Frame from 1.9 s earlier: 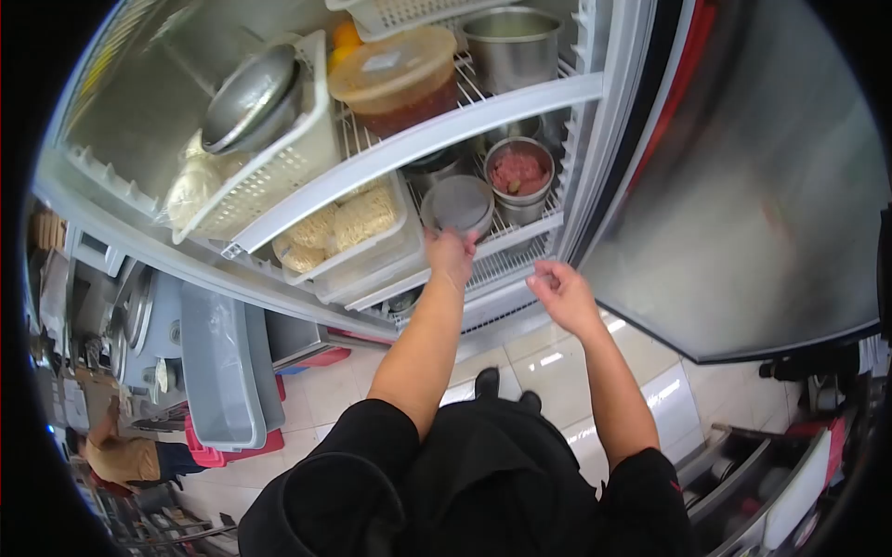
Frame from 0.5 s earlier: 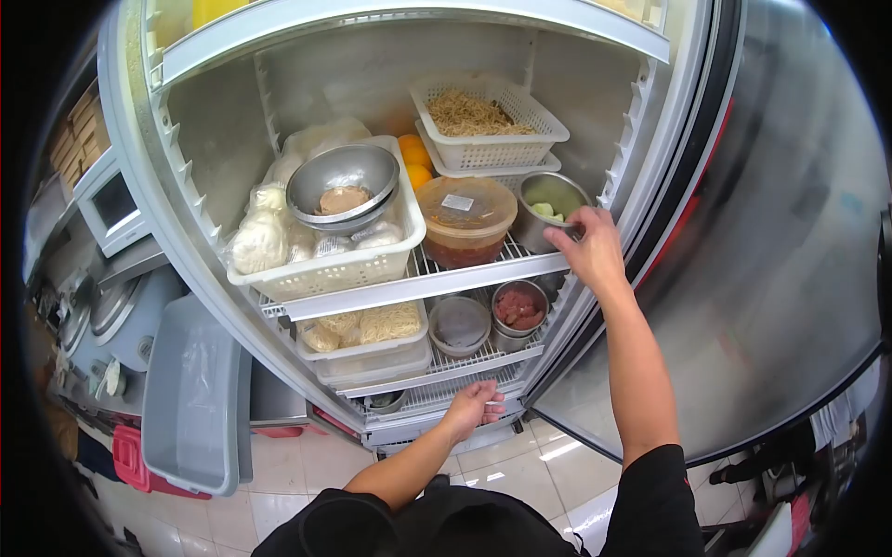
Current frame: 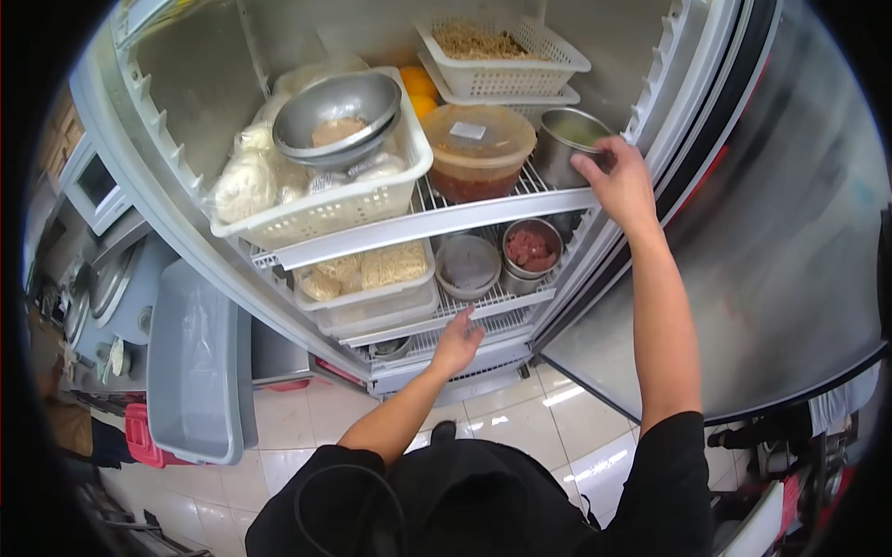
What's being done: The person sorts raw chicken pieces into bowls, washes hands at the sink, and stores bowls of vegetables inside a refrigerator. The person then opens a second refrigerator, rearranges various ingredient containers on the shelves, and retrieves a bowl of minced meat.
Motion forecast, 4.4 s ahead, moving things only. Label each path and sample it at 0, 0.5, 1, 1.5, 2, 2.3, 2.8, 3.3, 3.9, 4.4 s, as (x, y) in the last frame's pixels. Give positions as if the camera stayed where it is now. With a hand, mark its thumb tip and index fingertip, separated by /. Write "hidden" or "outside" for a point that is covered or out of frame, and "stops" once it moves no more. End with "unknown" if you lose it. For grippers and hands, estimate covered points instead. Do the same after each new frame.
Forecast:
clear lidded tub of brown sauce: (467, 266) (468, 265) (473, 283) (579, 266) (567, 170) (472, 309) (432, 324) (448, 333) (475, 329) (620, 170)
steel cup of green vegetable chunks: (571, 148) (575, 145) (580, 140) (682, 134) (723, 165) (616, 143) (490, 110) (490, 110) (494, 109) (707, 82)
left hand: (480, 333)/(469, 312) (471, 298)/(462, 278) (476, 304)/(463, 294) (545, 310)/(529, 284) (531, 203)/(509, 177) (419, 360)/(399, 334) (397, 374)/(378, 353) (412, 375)/(399, 356) (432, 374)/(421, 352) (608, 181)/(574, 149)
right hand: (579, 161)/(599, 147) (578, 158)/(603, 148) (589, 154)/(609, 150) (718, 151)/(725, 158) (760, 187)/(762, 189) (640, 154)/(653, 149) (571, 111)/(575, 109) (561, 137)/(564, 132) (495, 112)/(532, 100) (747, 82)/(759, 123)

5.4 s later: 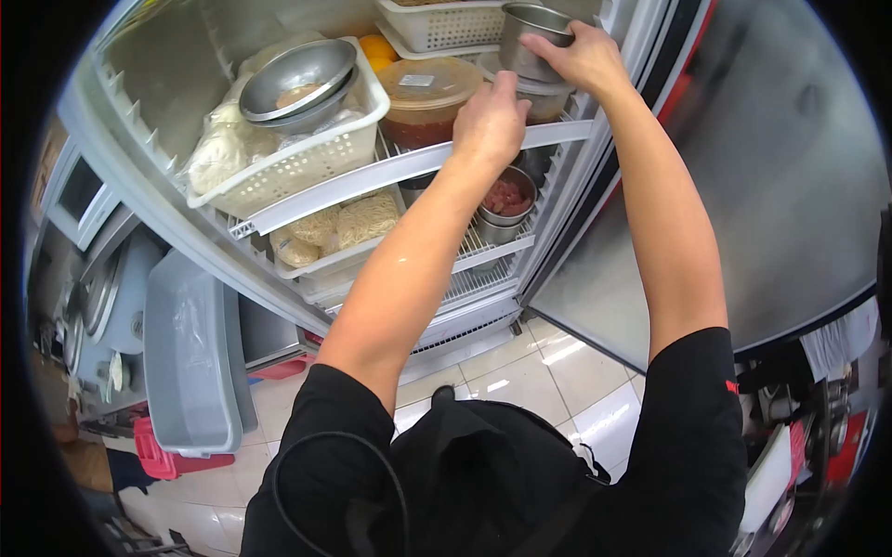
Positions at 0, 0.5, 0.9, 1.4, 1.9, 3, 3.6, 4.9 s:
clear lidded tub of brown sauce: (537, 95) (519, 99) stops
steel cup of green vegetable chunks: (535, 40) (543, 66) stops
steel cup of minced meat: (507, 196) (507, 196) (503, 193) (506, 218) (509, 252) (517, 321) (539, 364) (546, 374)
steel cup of pale yellow slices: hidden hidden hidden (499, 166) (499, 166) (499, 166) (499, 166) (476, 177)
left hand: (526, 103)/(509, 84) (405, 395)/(393, 385) (419, 378)/(407, 369) (503, 235)/(504, 228) (511, 267)/(509, 259) (471, 239)/(468, 239) (475, 171)/(480, 172) (450, 167)/(452, 181)
right hand: (522, 44)/(564, 35) (536, 229)/(547, 223) (509, 223)/(520, 212) (521, 256)/(525, 240) (515, 285)/(525, 272) (515, 352)/(525, 340) (529, 389)/(543, 371) (537, 396)/(555, 388)

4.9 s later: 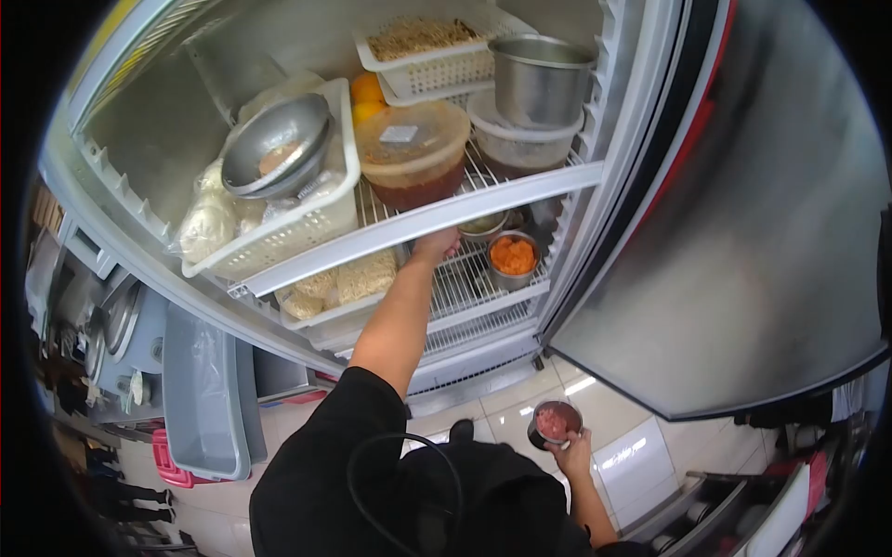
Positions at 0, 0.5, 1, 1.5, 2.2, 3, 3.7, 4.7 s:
steel cup of minced meat: (555, 425) (547, 428) (551, 426) (553, 438) (563, 443) (559, 443) (565, 453) (566, 452)
steel cup of pale yellow slices: (482, 226) (462, 243) (449, 267) (464, 272) (520, 211) (462, 252) (485, 252) (485, 252)
left hand: (455, 214)/(458, 228) (448, 258)/(449, 266) (481, 239)/(488, 247) (467, 301)/(452, 289) (515, 219)/(502, 214) (456, 285)/(448, 281) (501, 242)/(494, 229) (505, 287)/(500, 276)
right hand: (544, 446)/(563, 439) (538, 450)/(554, 444) (543, 447)/(558, 440) (544, 457)/(559, 450) (553, 463)/(567, 459) (551, 462)/(565, 454) (554, 472)/(568, 468) (557, 470)/(570, 466)

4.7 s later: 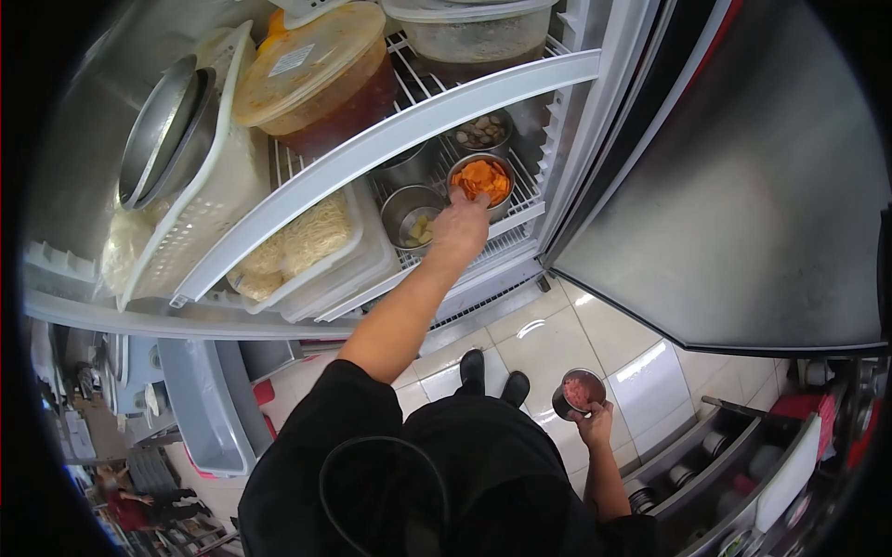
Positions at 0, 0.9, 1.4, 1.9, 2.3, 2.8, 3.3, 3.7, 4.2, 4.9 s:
steel cup of minced meat: (578, 395) (577, 400) (573, 406) (576, 385) (575, 411) (572, 405) (575, 407) (572, 407) (581, 398) (579, 423)
steel cup of pale yellow slices: (414, 220) (414, 220) (414, 220) (465, 204) (508, 119) (497, 117) (486, 117) (443, 193) (455, 193) (455, 193)
steel cup of carrot slices: (481, 184) (495, 117) (487, 128) stops
steel cup of mushrooms: (481, 132) (481, 132) (481, 132) (481, 132) (481, 132) (481, 132) (481, 132) (481, 132) (494, 154) (495, 161)
left hand: (488, 218)/(481, 205) (487, 124)/(475, 118) (455, 205)/(443, 173) (456, 209)/(436, 204) (475, 96)/(448, 79) (490, 123)/(454, 82) (468, 113)/(446, 102) (439, 222)/(429, 207) (475, 114)/(466, 119) (465, 121)/(460, 125)
right hand: (569, 416)/(584, 410) (567, 424)/(582, 416) (563, 427)/(577, 422) (569, 406)/(583, 402) (566, 431)/(579, 427) (564, 425)/(578, 421) (566, 428)/(580, 424) (564, 425)/(577, 421) (572, 416)/(585, 413) (567, 441)/(581, 438)

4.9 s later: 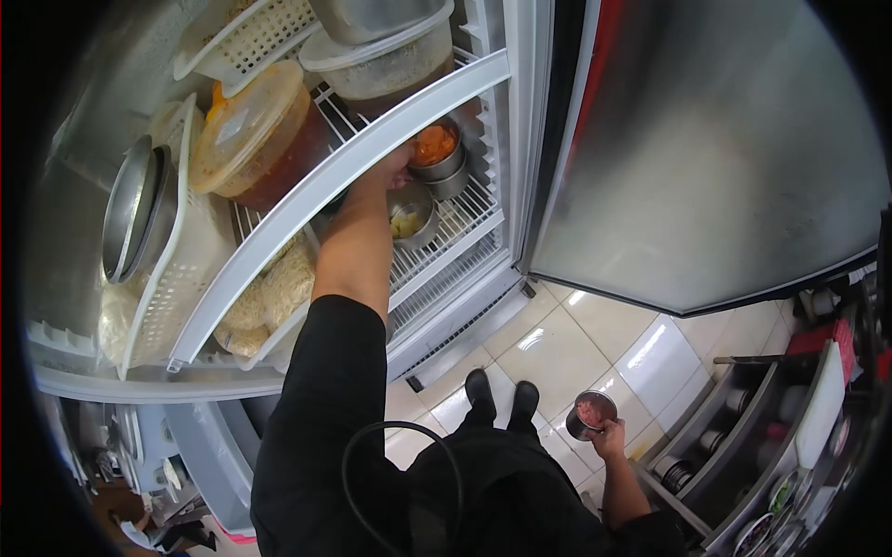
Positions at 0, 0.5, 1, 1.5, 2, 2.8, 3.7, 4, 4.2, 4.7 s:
steel cup of minced meat: (591, 415) (603, 414) (591, 402) (603, 416) (590, 408) (530, 324) (722, 385) (714, 425) (713, 434) (702, 452)
steel cup of pale yellow slices: (410, 217) (410, 217) (422, 248) (436, 192) (437, 176) stops
steel cup of carrot slices: (433, 148) (414, 137) (390, 201) (417, 153) (423, 147) stops
steel cup of mushrooms: (446, 181) (428, 159) (410, 231) (431, 178) (431, 164) stops
refrigerator door: (711, 160) (711, 160) (711, 160) (711, 160) (711, 160) (711, 160) (711, 160) (733, 62) (767, 115) (812, 157)
left hand: (410, 149)/(407, 155) (380, 122)/(386, 131) (360, 207)/(365, 207) (398, 163)/(399, 166) (432, 207)/(431, 204) (505, 362)/(503, 322) (847, 319)/(856, 304) (868, 240)/(862, 243) (866, 283)/(861, 291) (781, 482)/(802, 459)
right hand: (582, 436)/(597, 429) (595, 431)/(609, 425) (585, 420)/(598, 414) (594, 435)/(609, 429) (582, 425)/(597, 413) (547, 370)/(561, 349) (709, 411)/(718, 401) (702, 441)/(711, 441) (699, 455)/(708, 456) (692, 467)/(698, 468)

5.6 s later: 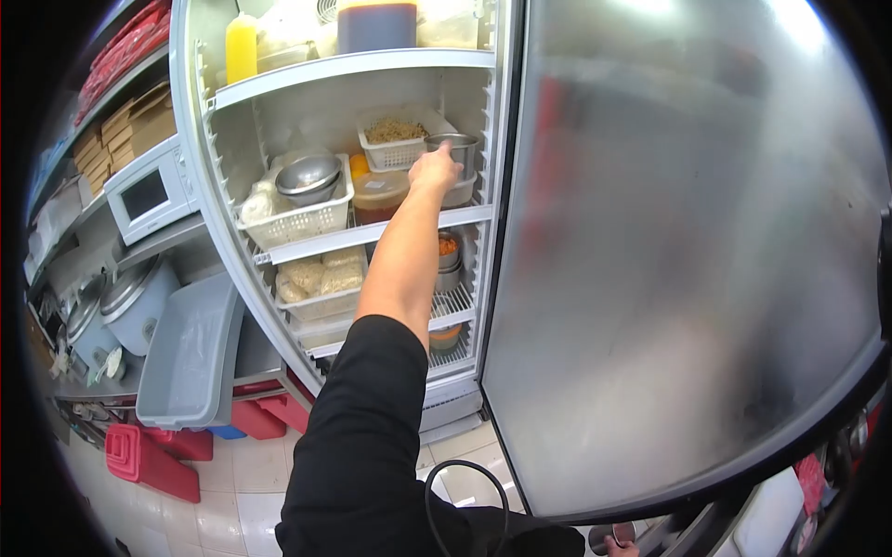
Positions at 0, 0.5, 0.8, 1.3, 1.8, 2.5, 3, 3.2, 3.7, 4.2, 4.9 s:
steel cup of green vegetable chunks: (453, 155) (447, 180) (426, 259) (445, 244) (440, 241) (440, 241) (440, 241) (440, 241) (440, 241) hidden hidden
steel cup of minced meat: (612, 538) (598, 548) (589, 549) (576, 541) (577, 536) (611, 532) outside (587, 553) (554, 512) (535, 493) (545, 492)
refrigerator door: (683, 265) (683, 265) (683, 265) (683, 265) (683, 265) (634, 327) (657, 299) (635, 325) stops
small orange-topped container: (445, 336) (445, 336) (445, 336) (445, 336) (445, 336) (445, 336) (445, 336) (445, 336) (444, 336) (435, 323) (417, 299)
left hand: (460, 167)/(444, 145) (439, 205)/(422, 193) (425, 264)/(410, 261) (443, 240)/(436, 231) (432, 275)/(417, 263) (707, 501)/(706, 488) (659, 507)/(668, 493) (576, 478)/(573, 470) (442, 349)/(431, 338) (432, 346)/(428, 340) (395, 261)/(389, 263)
right hand: (606, 538)/(615, 546) (613, 521)/(621, 524) (596, 537)/(603, 543) (572, 540)/(577, 556) (572, 535)/(578, 550) (599, 540)/(605, 538) outside outside (547, 526)/(564, 526) (533, 508)/(546, 504) (541, 506)/(557, 505)

